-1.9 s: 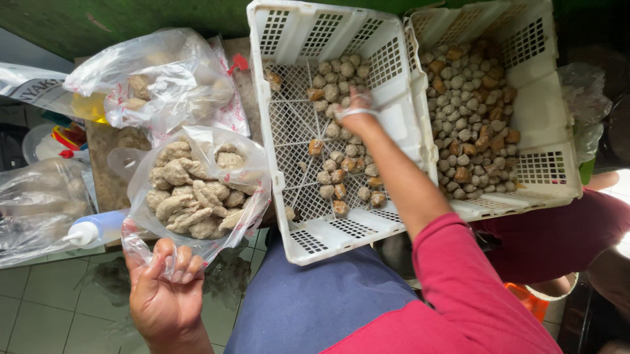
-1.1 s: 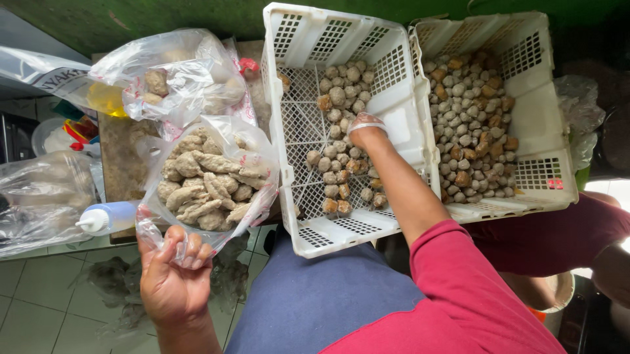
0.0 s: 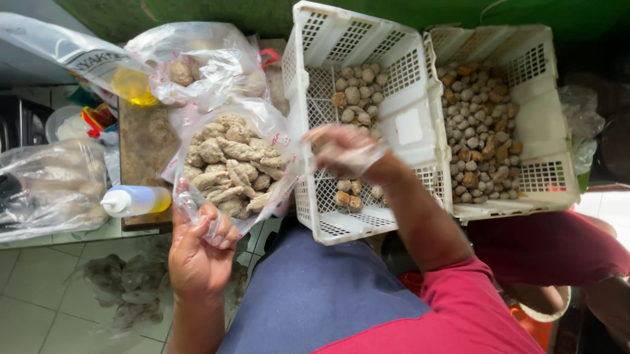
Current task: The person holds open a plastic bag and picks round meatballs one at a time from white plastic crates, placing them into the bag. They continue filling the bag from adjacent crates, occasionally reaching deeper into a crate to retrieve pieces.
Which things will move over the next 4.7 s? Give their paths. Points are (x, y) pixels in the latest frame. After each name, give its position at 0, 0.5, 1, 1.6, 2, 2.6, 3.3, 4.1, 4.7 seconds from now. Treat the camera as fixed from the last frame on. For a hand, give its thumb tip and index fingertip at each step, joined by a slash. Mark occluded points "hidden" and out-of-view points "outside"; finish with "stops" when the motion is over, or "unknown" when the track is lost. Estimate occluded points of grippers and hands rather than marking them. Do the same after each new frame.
left hand: (204, 222)/(184, 181) (196, 225)/(176, 185) (194, 226)/(170, 187) (196, 229)/(171, 187) (195, 227)/(172, 189) (197, 228)/(174, 189) (203, 226)/(186, 184) (197, 221)/(176, 184) (196, 223)/(173, 187)
right hand: (319, 159)/(299, 142) (360, 105)/(360, 99) (352, 118)/(349, 105) (249, 195)/(236, 172) (357, 105)/(356, 93) (347, 125)/(349, 117) (355, 136)/(350, 123) (352, 137)/(353, 139) (335, 123)/(328, 116)

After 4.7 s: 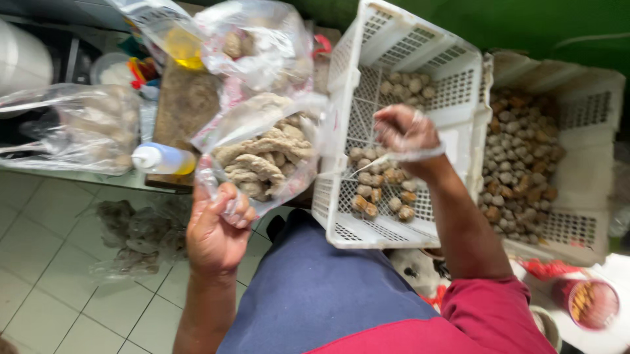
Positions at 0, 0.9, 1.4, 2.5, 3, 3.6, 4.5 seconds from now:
clear plastic bag of long and round meatballs: (263, 150) (263, 154) (251, 155) (261, 148) (258, 148) (266, 146) (262, 145)
left hand: (222, 199)/(207, 158) (226, 193)/(217, 153) (228, 183)/(217, 137) (218, 191)/(197, 150) (222, 192)/(202, 147) stops
right hand: (376, 129)/(371, 121) (380, 154)/(378, 150) (258, 121)/(268, 124) (378, 153)/(380, 143) (316, 144)/(305, 118) (377, 161)/(379, 153) (366, 172)/(362, 168)

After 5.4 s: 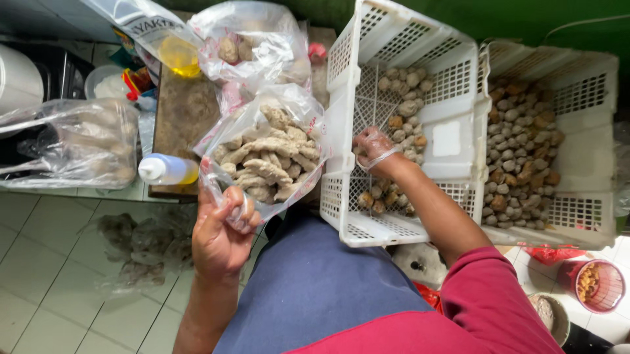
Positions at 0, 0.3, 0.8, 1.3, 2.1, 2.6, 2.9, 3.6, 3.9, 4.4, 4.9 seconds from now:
left hand: (228, 205)/(207, 159) (229, 202)/(209, 156) (226, 208)/(206, 160) (222, 211)/(203, 171) (227, 213)/(205, 163) (232, 205)/(210, 158) (225, 207)/(206, 163) (236, 200)/(216, 162) (233, 204)/(216, 162) (230, 210)/(219, 168) (230, 207)/(212, 167)
right hand: (355, 150)/(354, 142) (374, 139)/(369, 137) (390, 123)/(385, 118) (392, 162)/(387, 151) (387, 148)/(384, 145) (344, 202)/(334, 184) (382, 69)/(380, 62) (385, 106)/(374, 98) (320, 153)/(308, 129) (389, 102)/(385, 89) (372, 163)/(359, 156)

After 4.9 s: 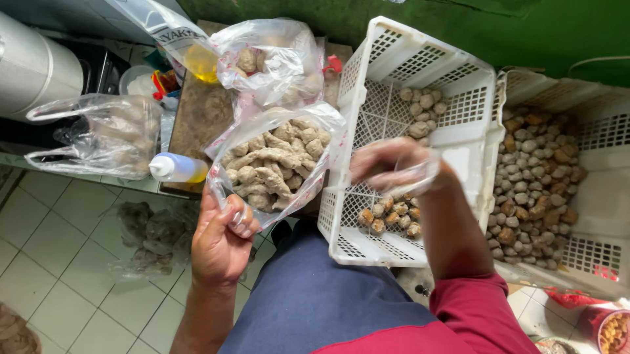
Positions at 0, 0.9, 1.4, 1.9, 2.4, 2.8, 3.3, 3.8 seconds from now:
right hand: (370, 183)/(357, 175) (385, 157)/(384, 149) (395, 129)/(392, 117) (397, 168)/(397, 157) (345, 165)/(331, 154) (415, 153)/(416, 146) (343, 208)/(332, 190) (415, 102)/(430, 79)

